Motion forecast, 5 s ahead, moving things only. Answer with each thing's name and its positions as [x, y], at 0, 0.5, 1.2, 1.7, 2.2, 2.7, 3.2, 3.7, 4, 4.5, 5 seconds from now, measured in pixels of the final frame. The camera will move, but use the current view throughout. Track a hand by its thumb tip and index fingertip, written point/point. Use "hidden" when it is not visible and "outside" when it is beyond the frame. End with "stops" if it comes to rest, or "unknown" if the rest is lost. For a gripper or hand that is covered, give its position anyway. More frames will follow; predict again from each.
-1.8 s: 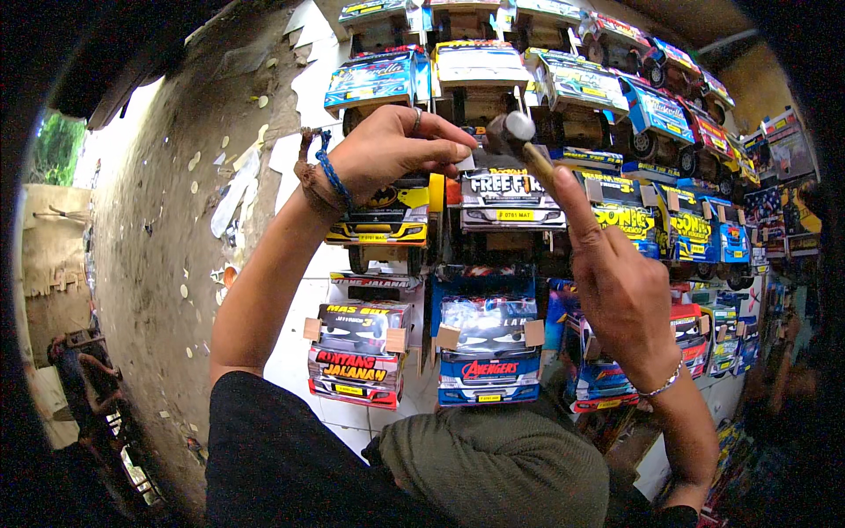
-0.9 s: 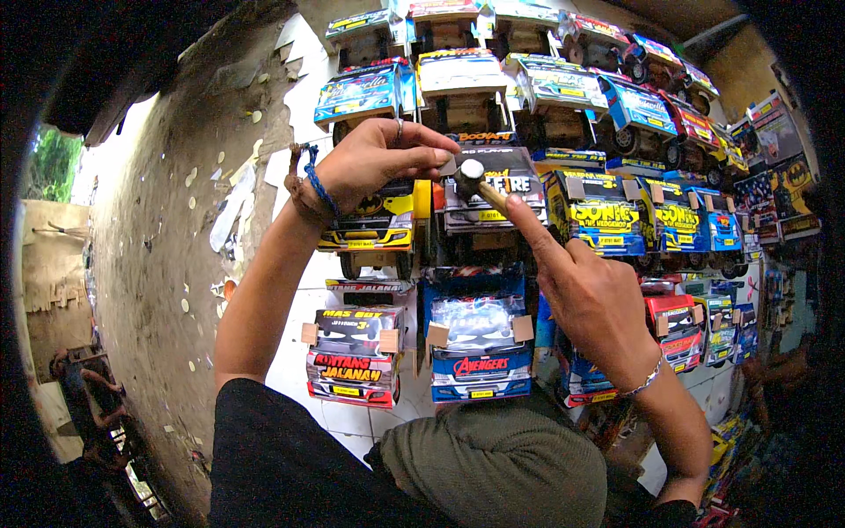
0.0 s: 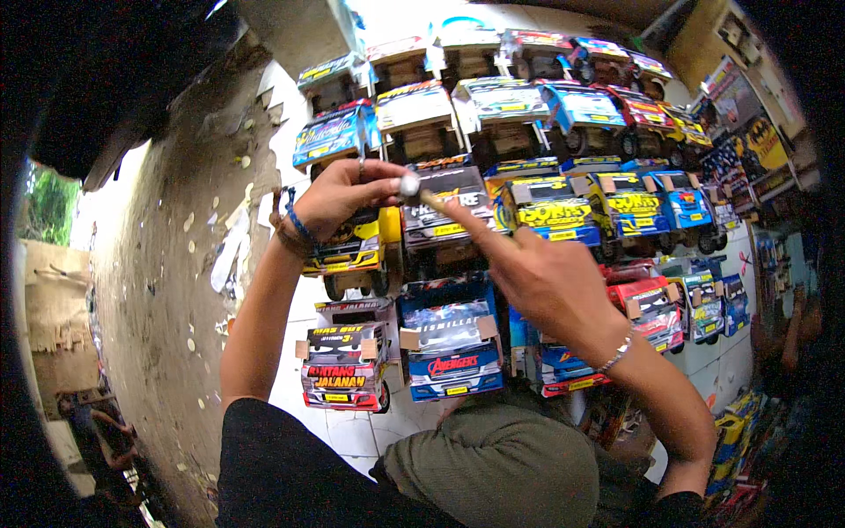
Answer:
hammer with wooden handle: [442, 207] [748, 359] [617, 507] [605, 502] [602, 508] [603, 509] [604, 509] [682, 475] [699, 446] [678, 442] [694, 424]
small toy truck side mirror: hidden hidden hidden hidden hidden hidden hidden [700, 433] [702, 419] [693, 404] [711, 393]
left hand: [398, 186]/[410, 180] [361, 182]/[381, 154] [610, 479]/[609, 478] [560, 466]/[564, 458] [579, 501]/[581, 497] [613, 409]/[617, 403] [623, 421]/[631, 415] [702, 432]/[708, 418] [704, 420]/[704, 409] [699, 410]/[704, 398] [715, 389]/[713, 377]
right hand: [507, 259]/[464, 200] [733, 372]/[750, 351] [627, 497]/[619, 497] [614, 493]/[612, 491] [612, 497]/[613, 491] [614, 498]/[612, 491] [613, 499]/[613, 493] [687, 460]/[689, 448] [700, 428]/[700, 418] [676, 421]/[684, 422] [683, 402]/[683, 401]

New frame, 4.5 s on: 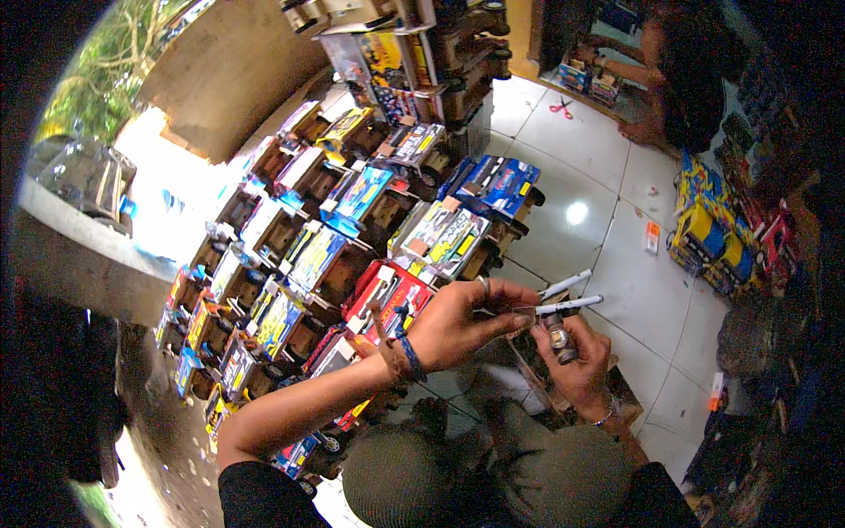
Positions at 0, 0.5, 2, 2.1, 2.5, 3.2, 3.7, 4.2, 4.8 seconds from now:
hammer with wooden handle: [565, 352] [564, 323] [562, 258] [605, 233] [343, 277] [257, 334] [254, 328] [250, 322] [264, 334]
small toy truck side mirror: [527, 317] [512, 299] [251, 334] stops
left hand: [522, 322]/[530, 301] [502, 295]/[506, 280] [241, 334]/[252, 327] stops
right hand: [538, 341]/[549, 333] [520, 323]/[526, 319] [595, 283]/[548, 260] [607, 253]/[598, 235] [362, 310]/[340, 265] [298, 348]/[247, 335] [289, 339]/[248, 329] [292, 337]/[238, 328] [303, 333]/[255, 330]

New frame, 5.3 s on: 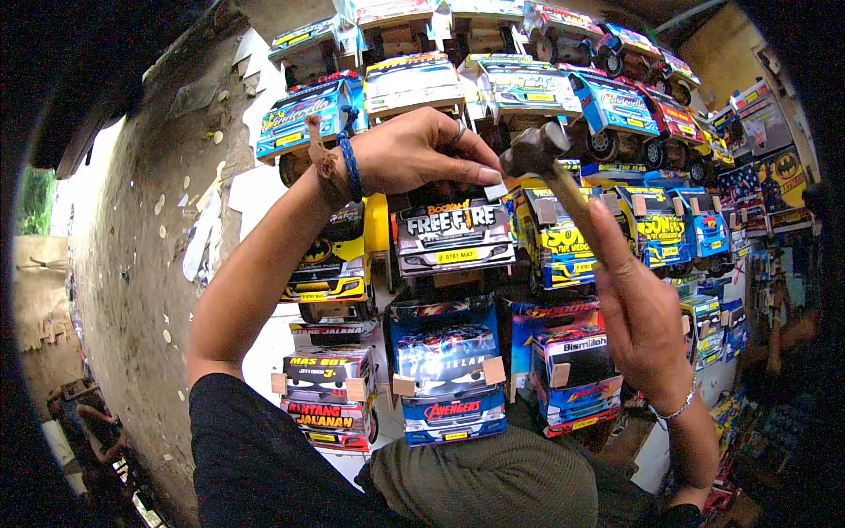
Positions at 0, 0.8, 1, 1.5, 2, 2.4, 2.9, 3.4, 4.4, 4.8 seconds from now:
hammer with wooden handle: [581, 211] [582, 209] [573, 204] [541, 228] [539, 228] [565, 216] [539, 230] [609, 208] [676, 220] [701, 450]
left hand: [486, 181]/[492, 181] [481, 182]/[492, 175] [488, 182]/[498, 182] [488, 178]/[498, 175] [493, 179]/[502, 179] [485, 176]/[493, 173] [483, 181]/[489, 182] [487, 183]/[501, 171] [485, 166]/[499, 159] [502, 173]/[508, 153]
right hand: [600, 281]/[591, 213] [591, 288]/[575, 214] [593, 280]/[584, 205] [596, 279]/[570, 223] [593, 286]/[569, 218] [591, 284]/[582, 213] [585, 293]/[562, 225] [623, 269]/[619, 201] [674, 270]/[697, 201] [726, 407]/[731, 399]

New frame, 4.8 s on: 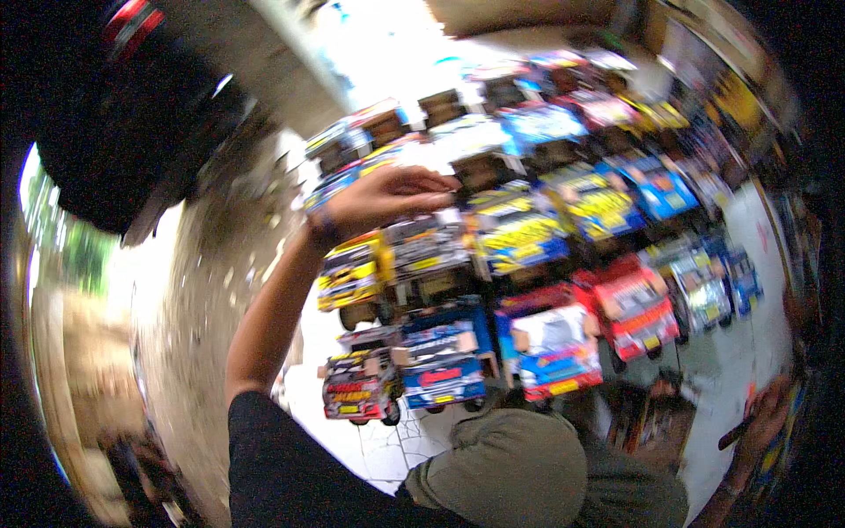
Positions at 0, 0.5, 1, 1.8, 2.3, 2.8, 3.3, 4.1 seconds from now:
hammer with wooden handle: [749, 422] [691, 483] [651, 498] [678, 493] [757, 371] [739, 355] [730, 359] [742, 383]
small toy truck side mirror: hidden hidden hidden hidden [755, 324] [738, 328] [729, 323] [742, 254]
left hand: [440, 203]/[453, 191] [641, 419]/[642, 410] [626, 418]/[627, 412] [682, 413]/[688, 401] [761, 312]/[753, 309] [749, 314]/[739, 310] [738, 313]/[731, 307] [749, 252]/[739, 249]
right hand: [764, 366]/[770, 356] [692, 473]/[690, 479] [655, 494]/[661, 492] [685, 480]/[689, 475] [749, 354]/[751, 341] [733, 335]/[743, 332] [722, 343]/[736, 330] [750, 365]/[740, 352]

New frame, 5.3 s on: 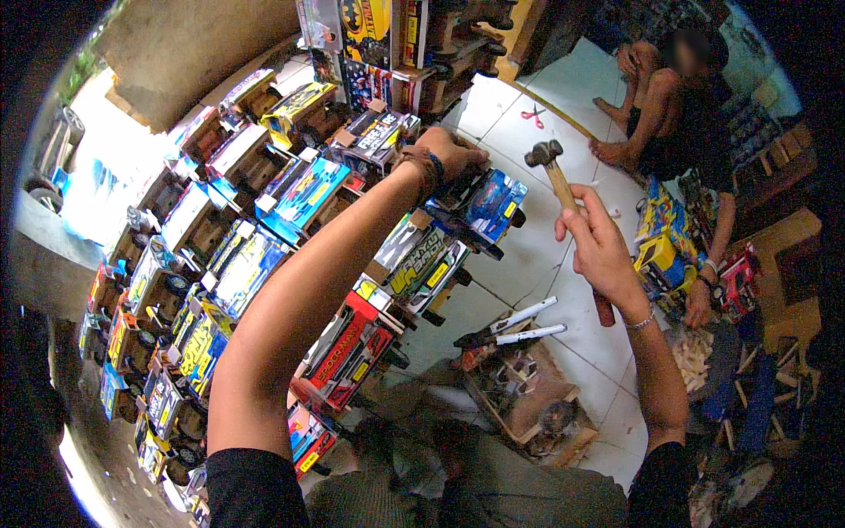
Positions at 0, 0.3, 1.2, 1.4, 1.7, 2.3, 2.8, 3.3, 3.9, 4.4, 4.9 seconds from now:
hammer with wooden handle: [572, 214] [544, 193] [534, 173] [529, 178] [527, 180] [533, 181] [623, 322] [596, 418] [595, 408] stops
left hand: [487, 161]/[464, 163] [487, 161]/[469, 161] [490, 155]/[473, 162] [489, 157]/[475, 159] [487, 159]/[474, 157] [488, 155]/[473, 158] [474, 143]/[461, 148] [489, 324]/[501, 302] [551, 455]/[570, 451] [534, 427]/[544, 415] [540, 417]/[548, 410]
right hand: [568, 209]/[561, 190] [547, 200]/[537, 166] [539, 189]/[526, 151] [538, 190]/[522, 153] [535, 192]/[520, 156] [539, 202]/[526, 165] [613, 323]/[626, 306] [583, 413]/[593, 422] [587, 404]/[601, 406] [588, 397]/[601, 404] [591, 392]/[604, 404]

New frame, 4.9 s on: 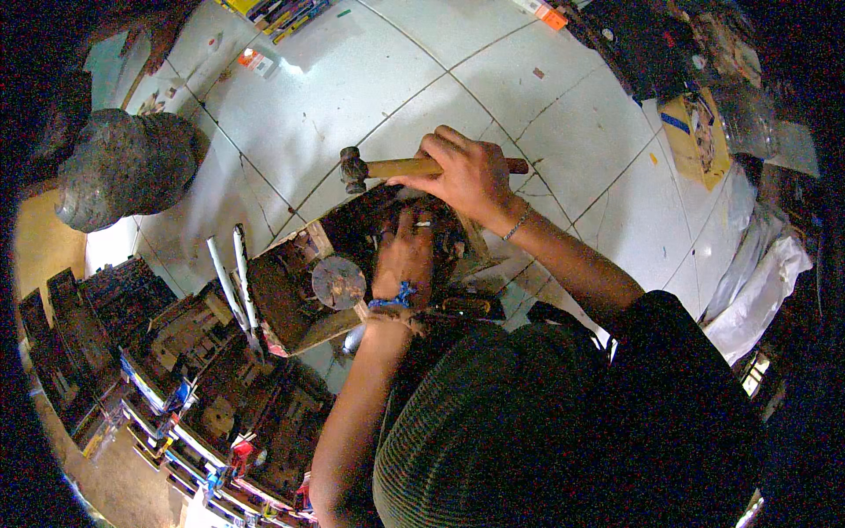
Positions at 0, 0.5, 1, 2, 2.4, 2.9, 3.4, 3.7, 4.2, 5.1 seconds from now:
hammer with wooden handle: [425, 168] [425, 165] [422, 165] [276, 278] [218, 336] [227, 442] [249, 519] outside outside outside
small toy truck side mirror: hidden hidden [383, 250] hidden hidden hidden hidden outside outside outside
left hand: [422, 242]/[422, 221] [419, 251]/[421, 218] [378, 255]/[374, 249] [388, 218]/[365, 224] [250, 459]/[239, 448] outside outside outside outside outside
right hand: [398, 181]/[433, 157] [394, 181]/[434, 157] [395, 182]/[431, 158] [437, 191]/[421, 162] [245, 366]/[228, 343] [234, 510]/[226, 505] [225, 481]/[226, 475] outside outside outside

